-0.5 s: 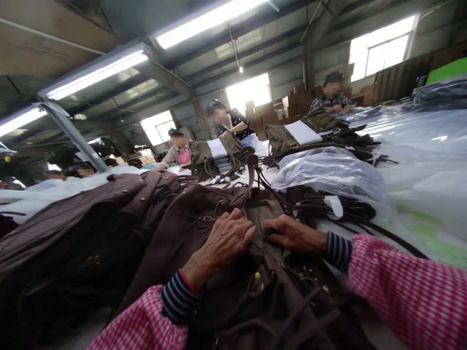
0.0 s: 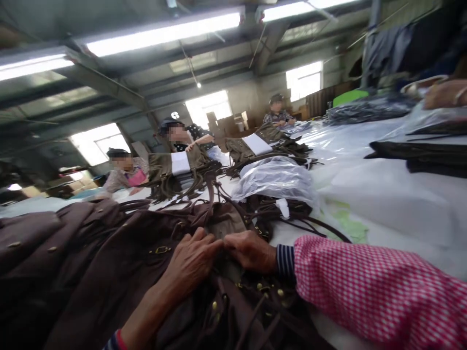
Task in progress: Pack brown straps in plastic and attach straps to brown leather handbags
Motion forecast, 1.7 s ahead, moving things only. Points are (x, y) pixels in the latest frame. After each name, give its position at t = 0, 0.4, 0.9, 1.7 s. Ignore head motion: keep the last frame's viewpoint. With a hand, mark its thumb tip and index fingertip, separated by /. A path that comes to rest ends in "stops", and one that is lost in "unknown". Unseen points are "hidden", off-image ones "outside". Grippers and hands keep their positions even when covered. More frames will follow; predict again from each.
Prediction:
right hand: (231, 254)/(232, 256) (276, 221)/(277, 229) (362, 227)/(360, 229) (345, 211)/(350, 215)

